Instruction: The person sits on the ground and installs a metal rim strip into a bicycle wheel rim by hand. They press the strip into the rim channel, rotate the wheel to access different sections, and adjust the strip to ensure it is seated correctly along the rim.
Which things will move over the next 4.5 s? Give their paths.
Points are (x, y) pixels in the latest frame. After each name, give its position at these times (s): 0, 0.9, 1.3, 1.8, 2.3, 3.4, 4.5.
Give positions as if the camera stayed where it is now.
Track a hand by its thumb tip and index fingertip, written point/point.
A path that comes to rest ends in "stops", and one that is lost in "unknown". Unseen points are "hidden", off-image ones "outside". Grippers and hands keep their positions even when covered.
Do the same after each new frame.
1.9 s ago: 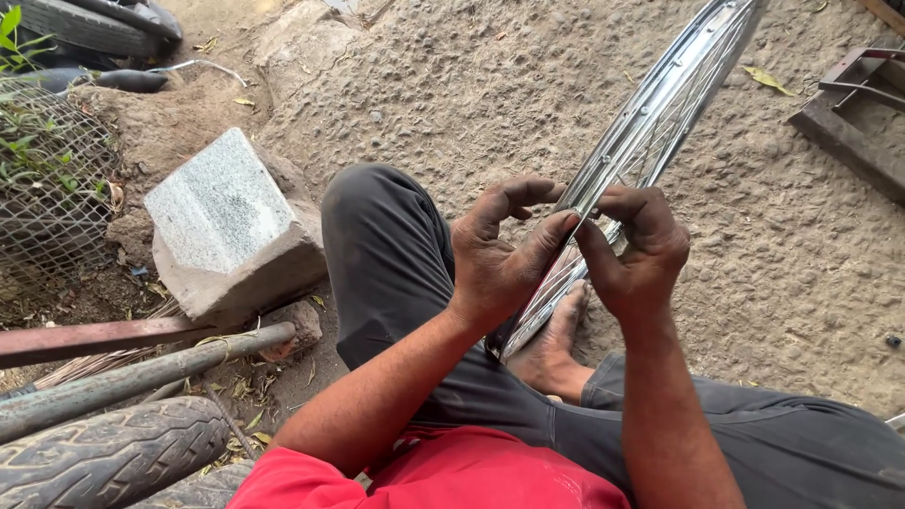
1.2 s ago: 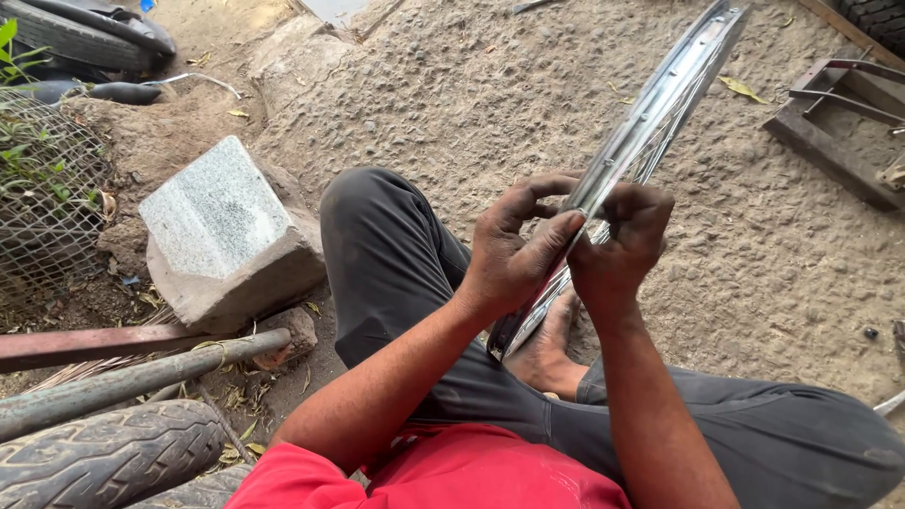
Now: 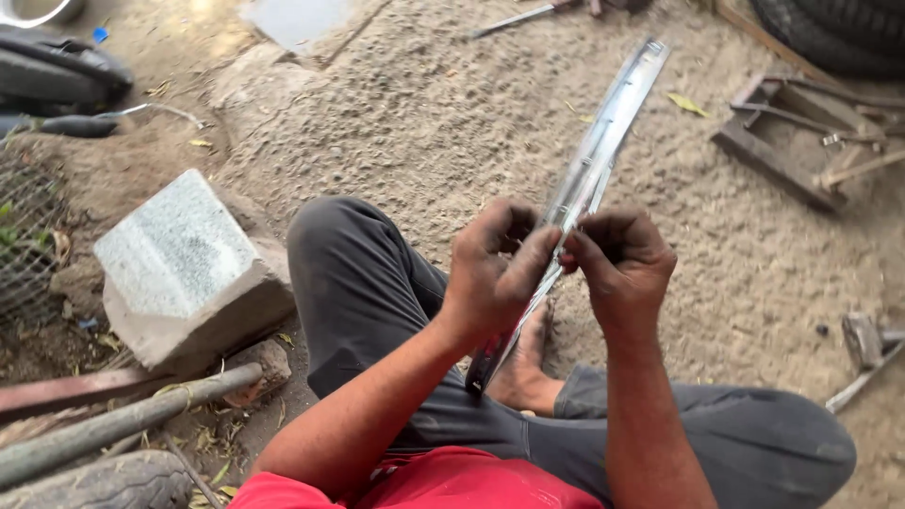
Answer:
chrome spoked bicycle wheel: (570, 212) (570, 215) (575, 216) (561, 203) (577, 221) (597, 205) (599, 200)
left hand: (551, 236)/(540, 229) (557, 255)/(535, 212) (545, 274)/(528, 235) (522, 268)/(515, 243) (569, 225)/(565, 220) (594, 237)/(574, 198) (596, 237)/(576, 197)
right hand: (570, 239)/(582, 224) (555, 269)/(551, 231) (540, 252)/(556, 247) (555, 252)/(562, 239) (572, 243)/(573, 223) (575, 232)/(581, 217) (574, 223)/(575, 206)

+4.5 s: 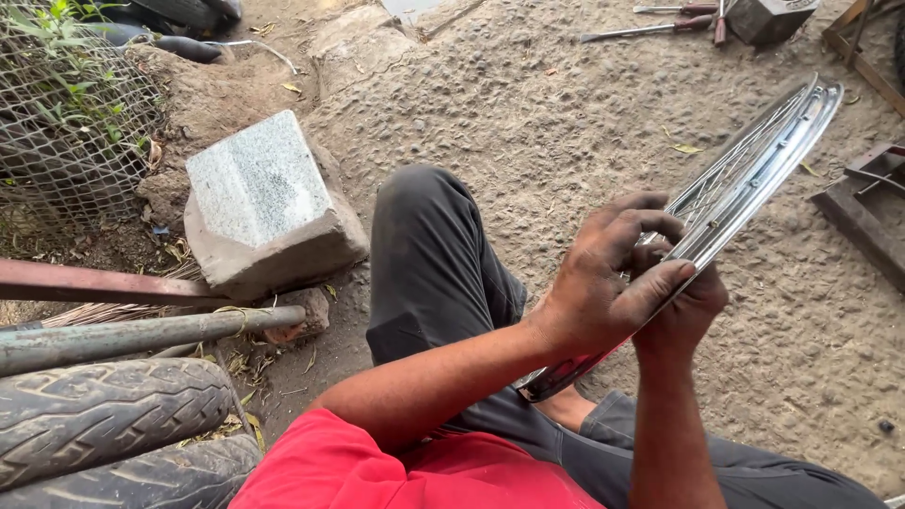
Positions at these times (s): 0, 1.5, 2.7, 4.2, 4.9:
chrome spoked bicycle wheel: (686, 233) (651, 239) (650, 231) (639, 250) (630, 255)
left hand: (674, 271)/(663, 225) (607, 294)/(597, 242) (602, 268)/(595, 235) (601, 271)/(585, 238) (581, 269)/(578, 268)
right hand: (650, 251)/(655, 233) (593, 263)/(614, 246) (614, 275)/(621, 241) (592, 267)/(624, 272) (627, 275)/(665, 259)

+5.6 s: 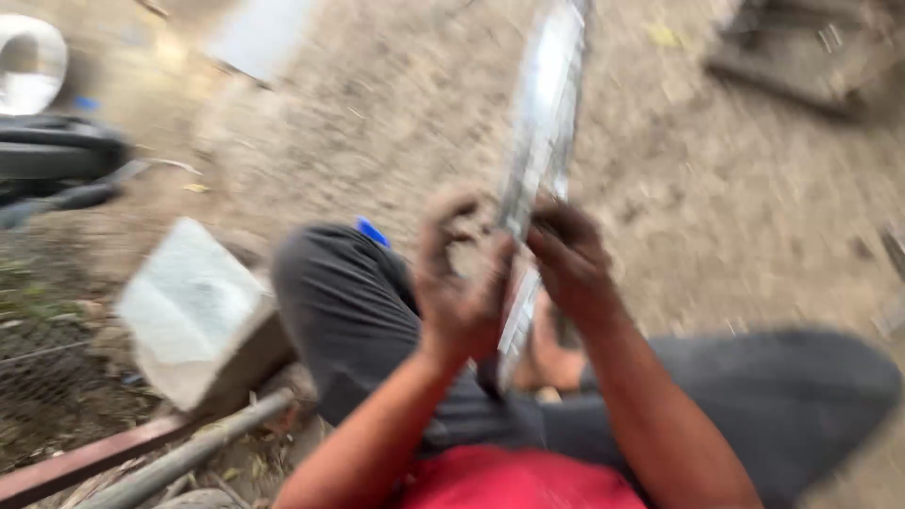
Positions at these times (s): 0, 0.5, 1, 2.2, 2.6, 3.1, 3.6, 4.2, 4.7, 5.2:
chrome spoked bicycle wheel: (537, 184) (540, 193) (533, 195) (551, 197) (542, 203) (538, 199) (551, 201) (554, 196) (535, 197) (549, 192)
left hand: (503, 241)/(475, 200) (514, 244)/(481, 203) (519, 244)/(504, 215) (535, 254)/(489, 199) (529, 250)/(495, 206) (523, 249)/(493, 209) (535, 284)/(526, 273) (542, 255)/(539, 242) (519, 263)/(510, 246) (532, 266)/(523, 249)
right hand: (527, 225)/(516, 214) (494, 239)/(491, 217) (531, 239)/(535, 221) (504, 233)/(509, 202) (517, 228)/(533, 210) (521, 232)/(540, 214) (546, 252)/(558, 232) (571, 215)/(591, 199) (547, 257)/(535, 238) (560, 249)/(543, 220)

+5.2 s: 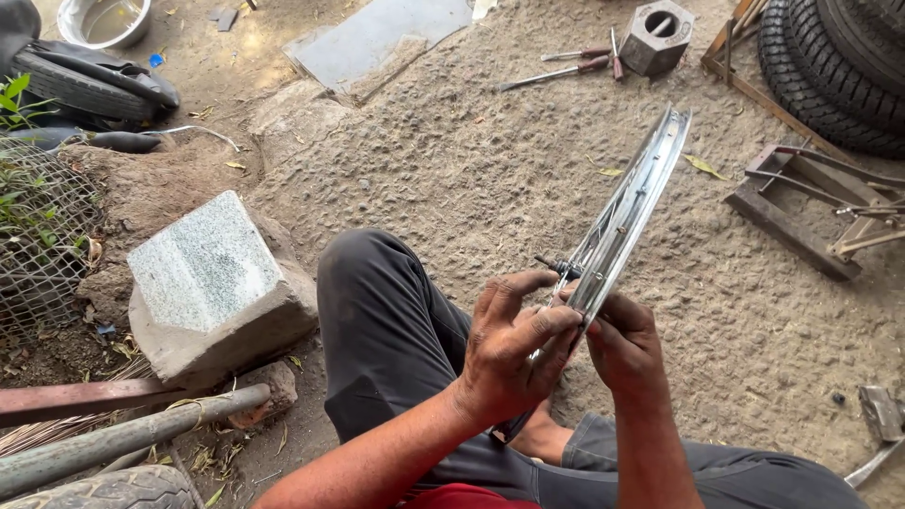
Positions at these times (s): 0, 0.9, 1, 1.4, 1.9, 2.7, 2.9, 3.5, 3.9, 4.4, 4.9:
chrome spoked bicycle wheel: (601, 269) (606, 273) (607, 271) (593, 272) (582, 275) (576, 266) (583, 268) (588, 267) (602, 267) (603, 260) (591, 258)
left hand: (576, 329)/(574, 312) (579, 331)/(581, 318) (579, 332)/(583, 318) (572, 326)/(574, 313) (559, 324)/(561, 310) (541, 326)/(540, 300) (554, 317)/(557, 312) (579, 284)/(574, 259) (589, 294)/(579, 258) (583, 310)/(568, 279) (571, 305)/(555, 267)
right hand: (590, 322)/(581, 291) (562, 303)/(572, 282) (561, 308)/(568, 278) (560, 310)/(580, 302) (553, 332)/(573, 326) (591, 323)/(611, 289) (581, 322)/(599, 280) (588, 302)/(579, 281) (586, 315)/(577, 273) (584, 302)/(597, 296) (584, 305)/(586, 301)

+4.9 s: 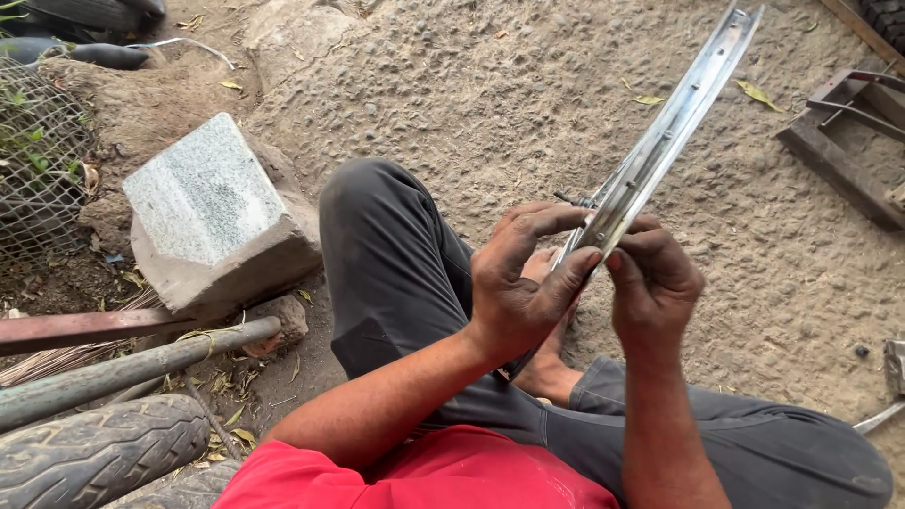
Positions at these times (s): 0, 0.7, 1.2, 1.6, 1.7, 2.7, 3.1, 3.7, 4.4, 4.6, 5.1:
chrome spoked bicycle wheel: (622, 201) (604, 210) (613, 198) (617, 197) (617, 199) (620, 219) (616, 225) (604, 222) (585, 217) (589, 213) (594, 218)
left hand: (595, 255)/(580, 211) (576, 258)/(573, 255) (596, 234)/(584, 204) (594, 243)/(581, 204) (595, 245)/(584, 206) (594, 255)/(575, 222) (597, 257)/(580, 226) (561, 262)/(560, 227) (566, 225)/(561, 211) (560, 224)/(551, 204) (556, 230)/(548, 201)
right hand: (607, 253)/(611, 249) (641, 251)/(663, 241) (606, 241)/(599, 224) (585, 263)/(604, 226) (585, 260)/(602, 225) (569, 264)/(603, 208) (571, 237)/(611, 253) (562, 253)/(579, 251) (563, 232)/(570, 200) (562, 236)/(560, 207) (584, 239)/(578, 208)

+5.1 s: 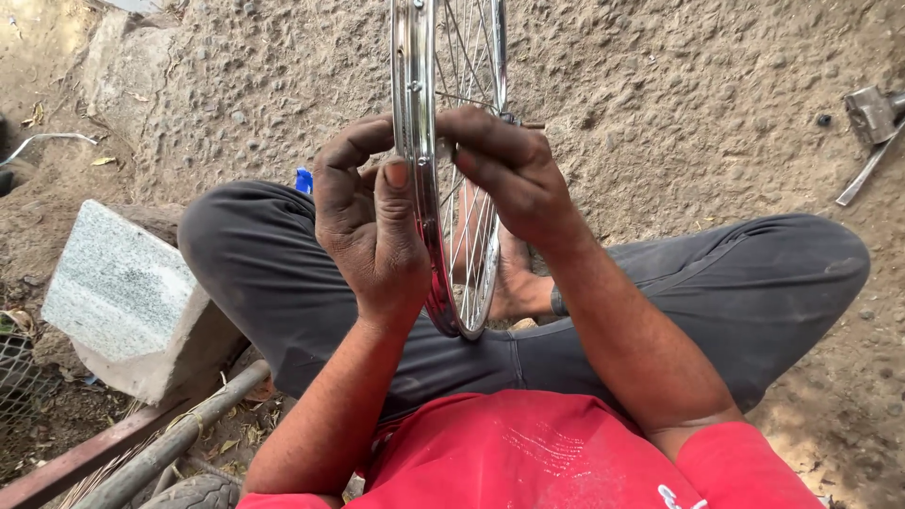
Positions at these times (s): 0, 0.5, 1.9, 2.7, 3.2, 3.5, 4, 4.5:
chrome spoked bicycle wheel: (450, 134) (461, 134) (457, 123) (469, 124) (475, 117) (472, 130) (464, 136) (487, 148)
left hand: (403, 172)/(388, 142) (428, 171)/(404, 141) (438, 141)/(426, 121) (462, 152)/(446, 128) (469, 174)/(425, 133) (473, 199)/(430, 161) (469, 211)/(430, 143) (482, 236)/(423, 175)
right hand: (459, 159)/(436, 130) (442, 186)/(444, 131) (474, 155)/(461, 136) (496, 159)/(490, 144) (451, 158)/(465, 105) (476, 173)/(484, 128) (464, 176)/(494, 162) (476, 188)/(473, 132)

